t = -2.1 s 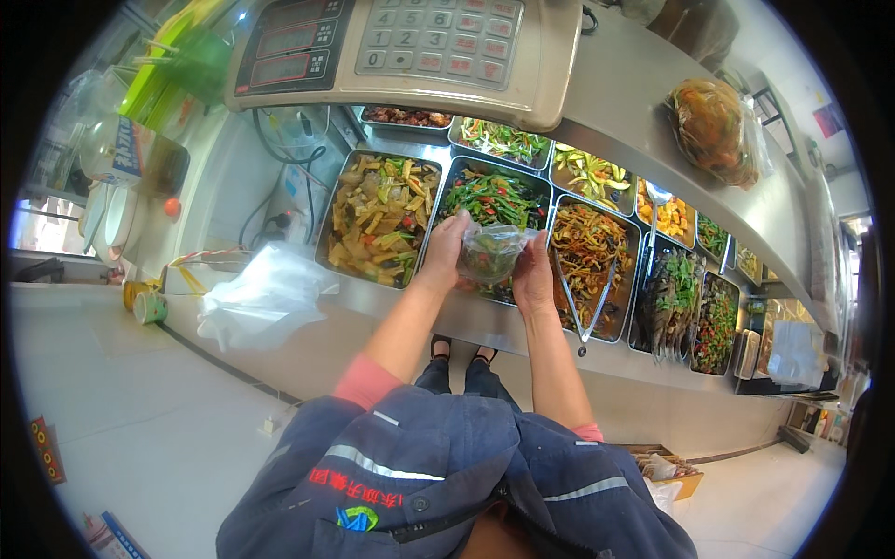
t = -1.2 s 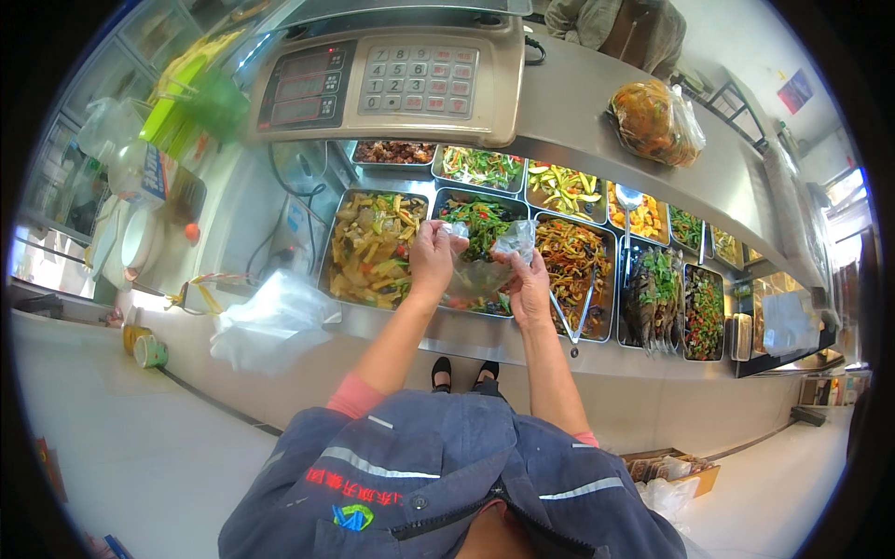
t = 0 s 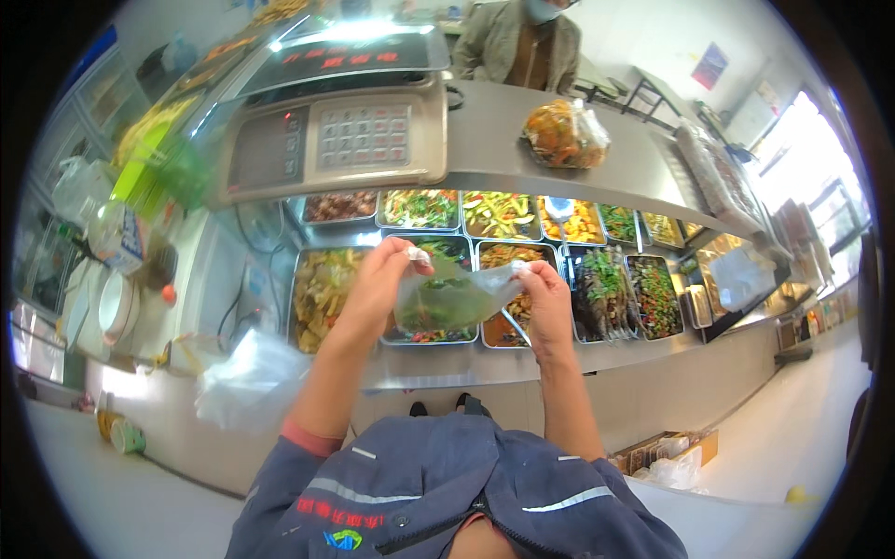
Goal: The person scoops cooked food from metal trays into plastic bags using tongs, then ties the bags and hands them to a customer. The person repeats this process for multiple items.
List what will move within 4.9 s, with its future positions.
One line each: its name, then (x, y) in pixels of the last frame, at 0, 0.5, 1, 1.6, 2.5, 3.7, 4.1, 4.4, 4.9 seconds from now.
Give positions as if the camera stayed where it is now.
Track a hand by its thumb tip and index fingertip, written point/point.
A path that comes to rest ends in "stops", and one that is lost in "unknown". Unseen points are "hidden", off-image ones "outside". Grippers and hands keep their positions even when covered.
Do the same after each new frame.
clear plastic bag of green vegetables: (447, 300) (668, 191) (653, 152) (652, 153) (647, 156) (641, 161) (647, 164) stops
left hand: (410, 250)/(423, 252) (665, 68)/(667, 80) (685, 100)/(679, 92) (656, 96)/(651, 101) (633, 102)/(624, 99) (643, 126)/(650, 130) (653, 127)/(650, 124) (654, 127)/(649, 124) (650, 116)/(640, 116)
right hand: (523, 269)/(519, 273) (749, 131)/(737, 116) (649, 104)/(647, 110) (661, 127)/(658, 123) (679, 131)/(675, 143) (651, 136)/(655, 128) (664, 131)/(670, 129) (666, 128)/(671, 130) (710, 164)/(711, 162)

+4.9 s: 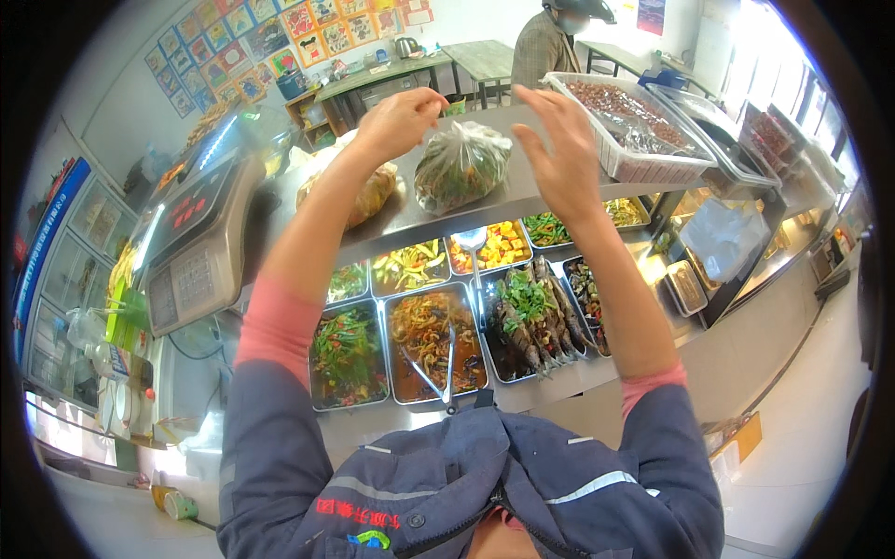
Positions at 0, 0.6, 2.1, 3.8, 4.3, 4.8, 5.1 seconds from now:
thin clear plastic bag: hidden hidden hidden (702, 306) (804, 286) (802, 289) (799, 296)
left hand: (442, 109)/(440, 114) (603, 427)/(632, 374) (704, 285)/(696, 283) (709, 327)/(704, 328) (802, 291)/(799, 273) (795, 287)/(794, 279) (792, 285)/(791, 281)
right hand: (526, 122)/(529, 117) (531, 372)/(516, 320) (814, 361)/(809, 365) (802, 295)/(800, 301) (812, 264)/(803, 267) (808, 276)/(804, 273) (806, 280)/(803, 279)

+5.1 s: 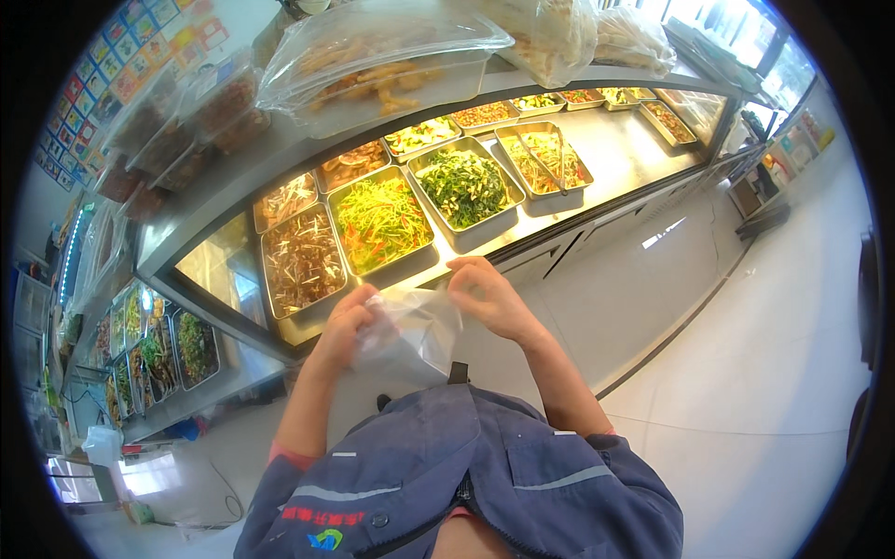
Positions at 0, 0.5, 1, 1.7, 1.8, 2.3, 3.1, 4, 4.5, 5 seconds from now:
thin clear plastic bag: (410, 333) (436, 325) (434, 316) (457, 312) (465, 314) (475, 311) (483, 328) (460, 264) (448, 272) (573, 227)
metal tray of pale shredded vegetables: (544, 159) (544, 159) (544, 159) (544, 159) (544, 159) (544, 159) (544, 159) (545, 171) (517, 171) (538, 150)
left hand: (370, 316)/(385, 303) (412, 305)/(414, 304) (407, 298)/(412, 265) (433, 319)/(426, 323) (409, 326)/(402, 325) (440, 318)/(423, 267) (477, 271)/(483, 281) (431, 255)/(434, 252) (413, 259)/(431, 262) (548, 196)/(555, 208)
right hand: (453, 291)/(453, 286) (471, 280)/(469, 282) (472, 287)/(468, 298) (479, 304)/(479, 309) (519, 285)/(517, 291) (511, 291)/(519, 299) (562, 315)/(562, 305) (573, 180)/(577, 190) (541, 193)/(546, 186) (597, 178)/(579, 180)

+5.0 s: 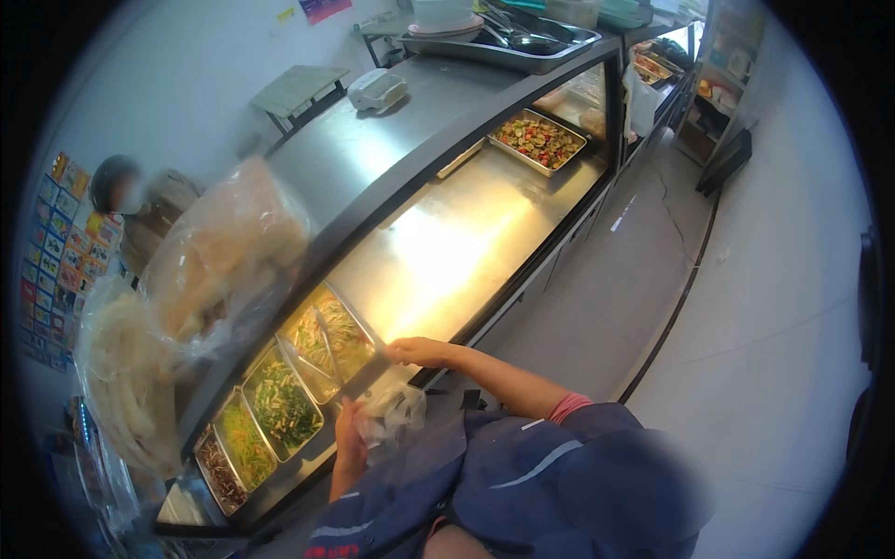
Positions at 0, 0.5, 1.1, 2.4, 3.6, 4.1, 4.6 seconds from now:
thin clear plastic bag: (390, 415) (452, 354) (500, 308) (487, 400) (531, 371) (527, 396) (552, 441)
metal tray of brown stir-fry with red peppers: (538, 140) (538, 140) (538, 140) (538, 140) (525, 180) (488, 223) (402, 268)
left hand: (345, 400)/(363, 403) (436, 344)/(432, 330) (480, 339)/(473, 324) (470, 434)/(460, 423) (524, 405)/(511, 400) (519, 427)/(510, 425) (553, 474)/(544, 472)
right hand: (388, 359)/(387, 350) (469, 313)/(475, 306) (515, 267)/(509, 255) (567, 188)/(562, 192) (553, 202)/(549, 208) (521, 245)/(517, 250) (428, 297)/(422, 303)

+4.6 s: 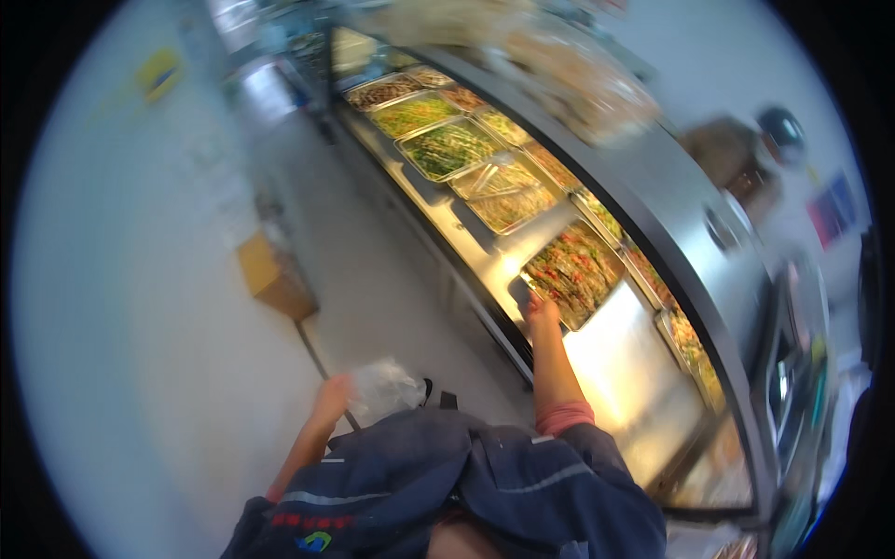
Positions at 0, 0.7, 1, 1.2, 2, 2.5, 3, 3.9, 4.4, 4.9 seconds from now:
thin clear plastic bag: (385, 391) (300, 287) (315, 219) (343, 207) (387, 294) (457, 311) (416, 338) (444, 319) (474, 284) (489, 300)
metal tray of brown stir-fry with red peppers: (575, 274) (583, 270) (583, 270) (583, 270) (581, 270) (617, 343) (626, 343) stops
metal tray of broccoli and quail egg salad: (598, 214) (598, 214) (598, 214) (598, 214) (598, 214) (598, 214) (598, 214) (587, 240) (553, 263) (553, 263)
left hand: (351, 385)/(355, 378) (291, 255)/(286, 255) (314, 193)/(311, 195) (332, 189)/(332, 191) (379, 274)/(377, 281) (470, 291)/(456, 296) (422, 310)/(410, 318) (437, 308)/(433, 300) (460, 259)/(460, 257) (451, 272)/(457, 265)
right hand: (545, 297)/(540, 292) (409, 283)/(408, 289) (362, 218)/(365, 225) (367, 217)/(371, 219) (571, 318)/(565, 317) (597, 393)/(595, 391) (598, 326)/(584, 330) (584, 286)/(582, 281) (541, 311)/(531, 314) (527, 314)/(532, 308)

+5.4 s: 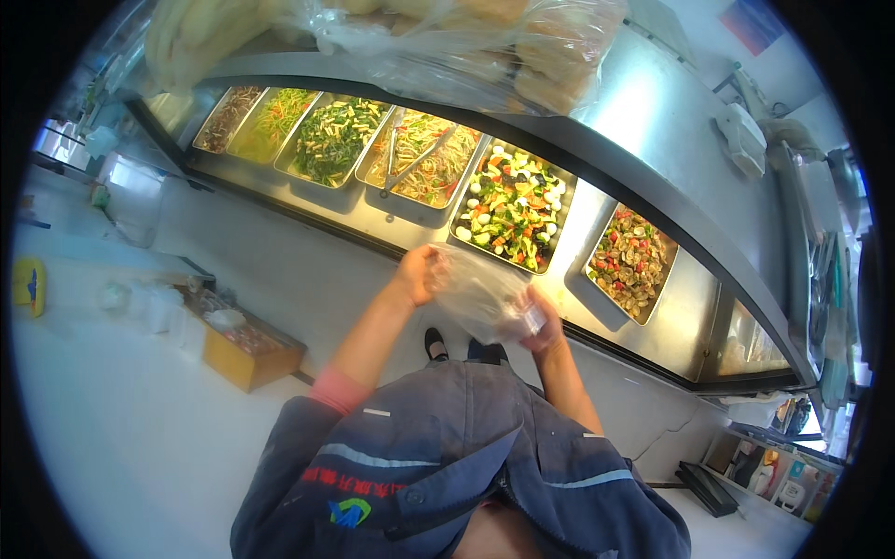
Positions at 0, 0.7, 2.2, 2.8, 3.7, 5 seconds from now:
thin clear plastic bag: (485, 295) (505, 226) (509, 232) (502, 226) (524, 219) (518, 228)
left hand: (441, 244)/(451, 251) (464, 201)/(471, 199) (483, 227)/(481, 224) (485, 238)/(470, 215) (536, 221)/(520, 209) (501, 212)/(488, 201)
right hand: (537, 280)/(520, 285) (552, 233)/(537, 218) (508, 239)/(520, 251) (516, 237)/(528, 232) (541, 216)/(545, 210) (527, 218)/(521, 217)

